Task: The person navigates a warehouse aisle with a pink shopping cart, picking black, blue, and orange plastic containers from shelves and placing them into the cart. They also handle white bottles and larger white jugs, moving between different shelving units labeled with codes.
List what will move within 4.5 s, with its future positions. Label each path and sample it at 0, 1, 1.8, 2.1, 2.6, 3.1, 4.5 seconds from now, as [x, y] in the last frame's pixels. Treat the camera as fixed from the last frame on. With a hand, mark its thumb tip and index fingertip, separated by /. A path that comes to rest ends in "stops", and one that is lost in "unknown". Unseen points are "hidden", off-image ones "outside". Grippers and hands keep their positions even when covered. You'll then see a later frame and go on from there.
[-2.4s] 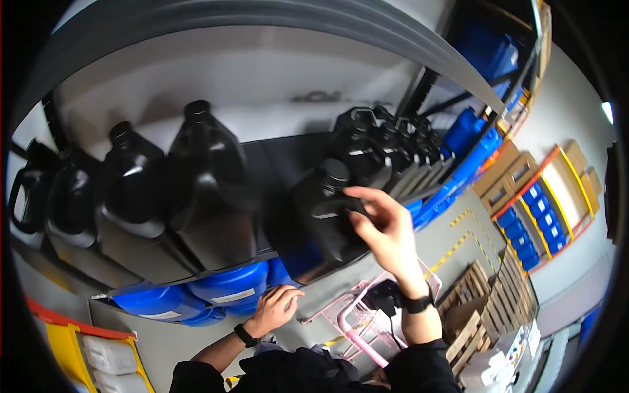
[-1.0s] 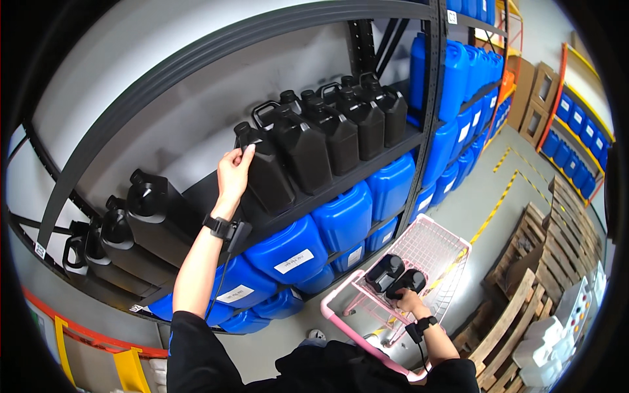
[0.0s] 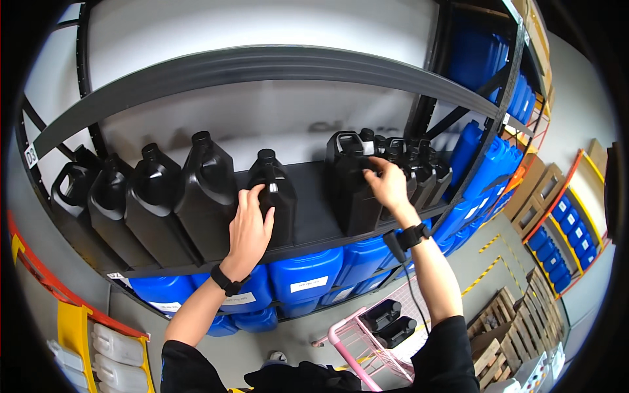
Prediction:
black plastic jug: [356, 192] [303, 191] stops
black plastic jug: [401, 175] [390, 184] [346, 195] stops
black plastic jug: [423, 177] [423, 177] [423, 177] [409, 184] [378, 194] stops
black plastic jug: [439, 177] [439, 177] [439, 177] [439, 177] [439, 177] [428, 179] [404, 188]
black plastic jug: hidden hidden hidden [421, 148] [421, 148] [421, 148] [409, 159]
left hand: [270, 208]/[260, 190] [298, 235]/[303, 214] [353, 249]/[363, 227] [350, 233]/[364, 210] [351, 230]/[361, 212] [350, 230]/[358, 216] [342, 234]/[351, 221]
right hand: [364, 171]/[370, 161] [403, 178]/[415, 173] [416, 178]/[437, 164] [421, 176]/[428, 178] [388, 191]/[396, 189] [445, 174]/[452, 174] [424, 157]/[421, 139]

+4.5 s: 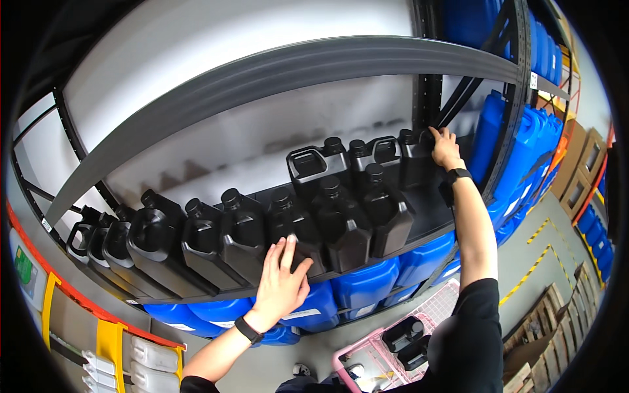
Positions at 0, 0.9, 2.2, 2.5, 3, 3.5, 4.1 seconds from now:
pink shopping cart: [398, 346] [398, 346] [398, 346] [398, 346] [398, 346] [398, 346] [427, 344]
black plastic jug: [418, 157] [425, 195] [425, 203] stops
black plastic jug: [376, 160] [376, 160] [439, 157] [455, 183] [459, 190] stops
left hand: [301, 276]/[309, 263] [304, 274]/[309, 260] [307, 273]/[311, 260] [306, 272]/[309, 260] [310, 270]/[312, 256] [345, 338]/[354, 330] [345, 372]/[350, 366]
right hand: [438, 151]/[431, 128] [425, 180]/[441, 172] [445, 145]/[459, 147] [461, 173]/[473, 176] [446, 229]/[477, 170] [448, 237]/[496, 194] outside

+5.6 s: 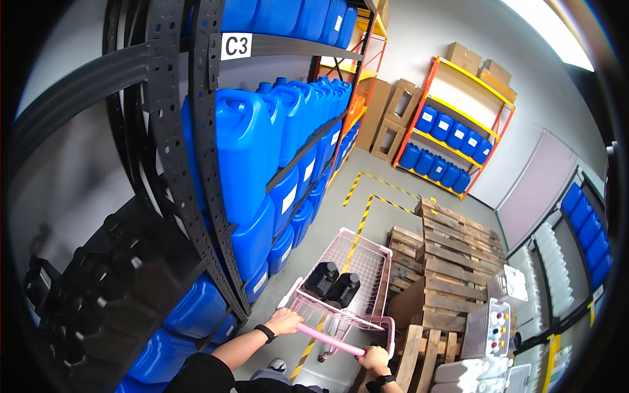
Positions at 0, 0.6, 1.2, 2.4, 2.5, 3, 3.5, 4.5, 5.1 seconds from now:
pink shopping cart: [344, 287] [363, 241] [364, 221] [363, 187] stops
black plastic jug: [343, 290] [362, 242] [365, 219] [368, 187] stops
blue plastic jug: hidden hidden hidden hidden hidden hidden hidden [321, 103] [336, 112]
left hand: [296, 327]/[299, 324] [331, 274]/[333, 267] [259, 213]/[255, 206] [294, 185]/[290, 181] [300, 186]/[297, 182] [312, 185]/[310, 182] [313, 180]/[311, 177] [346, 218]/[342, 216] [351, 220]/[347, 219]
right hand: [357, 354]/[363, 352] [386, 294]/[388, 292] [393, 260]/[397, 258] [310, 142]/[313, 138] [317, 122]/[322, 114] [307, 94]/[305, 89] [312, 91]/[312, 90] [324, 95]/[329, 90] [340, 99]/[341, 100]

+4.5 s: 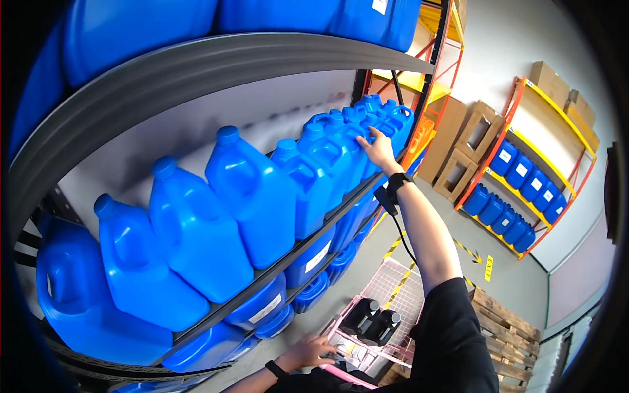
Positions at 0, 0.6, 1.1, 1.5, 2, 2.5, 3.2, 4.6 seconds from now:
pink shopping cart: [378, 319] [392, 298] [392, 296] [395, 271] stops
black plastic jug: [382, 327] [403, 299] [398, 291] [400, 277] stops
blue plastic jug: [352, 152] [372, 177] [424, 194] [378, 156] [348, 154] stops
blue plastic jug: hidden [433, 138] [433, 138] [433, 138] [433, 138] [400, 140] [365, 151] [365, 151]
blue plastic jug: hidden [372, 136] [372, 136] [372, 136] [372, 136] [372, 136] [379, 149] [381, 146]
blue plastic jug: hidden [391, 131] [391, 131] [391, 131] [391, 131] [391, 131] [391, 131] [427, 195]
left hand: [333, 362]/[332, 352] [350, 350]/[347, 344] [357, 330]/[357, 322] [391, 223]/[396, 201] [375, 212]/[370, 184] [381, 202]/[381, 180] [383, 198]/[380, 174] [393, 247]/[391, 245]
right hand: [357, 138]/[369, 128] [382, 154]/[385, 152] [435, 181]/[440, 184] [395, 143]/[402, 148] [370, 130]/[378, 130] [372, 142]/[374, 140] [391, 133]/[393, 132] [438, 177]/[439, 178]

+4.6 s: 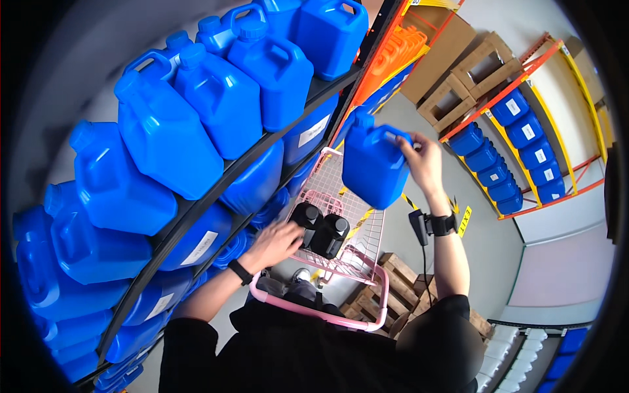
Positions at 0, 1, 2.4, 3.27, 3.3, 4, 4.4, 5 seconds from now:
pink shopping cart: [329, 236] [326, 226] [375, 211] [418, 165] [419, 164] [440, 148] [444, 137] [446, 132]
black plastic jug: [330, 236] [330, 236] [373, 210] [425, 163] [427, 162] [444, 141] [451, 132] [452, 128]
blue plastic jug: [374, 162] [319, 187] [376, 167] [428, 131] [429, 130] [444, 114] [451, 109] [452, 106]
left hand: [300, 242]/[300, 235] [278, 283]/[274, 283] [324, 227]/[318, 228] [401, 181]/[387, 184] [403, 179]/[388, 182] [431, 154]/[419, 156] [437, 141]/[427, 143] [429, 57]/[424, 56]
right hand: [399, 139]/[401, 138] [323, 198]/[324, 194] [379, 283]/[376, 294] [435, 214]/[432, 224] [437, 212]/[433, 222] [457, 185]/[454, 196] [461, 172]/[459, 181] [463, 163]/[462, 171]

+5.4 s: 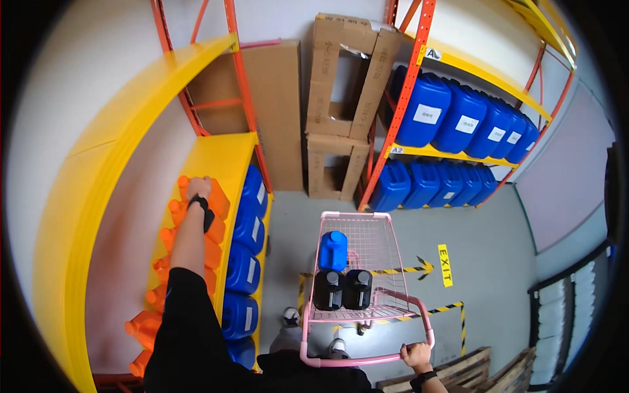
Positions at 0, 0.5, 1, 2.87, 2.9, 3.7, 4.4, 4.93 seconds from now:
pink shopping cart: [359, 280] [353, 279] [359, 280] [365, 289] [368, 290] [439, 293] [478, 284] [502, 268]
black plastic jug: [358, 290] [352, 291] [350, 289] [358, 296] [361, 296] [432, 291] [473, 279] [499, 265]
blue plastic jug: [333, 252] [327, 251] [328, 253] [346, 255] [350, 255] [448, 258] [491, 256] [514, 247]
orange plastic jug: [206, 196] [210, 191] [344, 208] [374, 260] [378, 261] [459, 273] [496, 273] [517, 265]
left hand: [206, 175]/[200, 184] [209, 174]/[205, 183] [335, 196]/[326, 203] [310, 357]/[305, 352] [308, 355]/[305, 350] [367, 308]/[367, 304] [428, 272]/[426, 269] [464, 250]/[464, 247]
right hand: [403, 347]/[406, 352] [401, 346]/[404, 353] [394, 348]/[400, 356] [363, 372]/[379, 369] [362, 373]/[377, 371] [399, 360]/[401, 362] [438, 332]/[437, 336] [469, 305]/[467, 309]

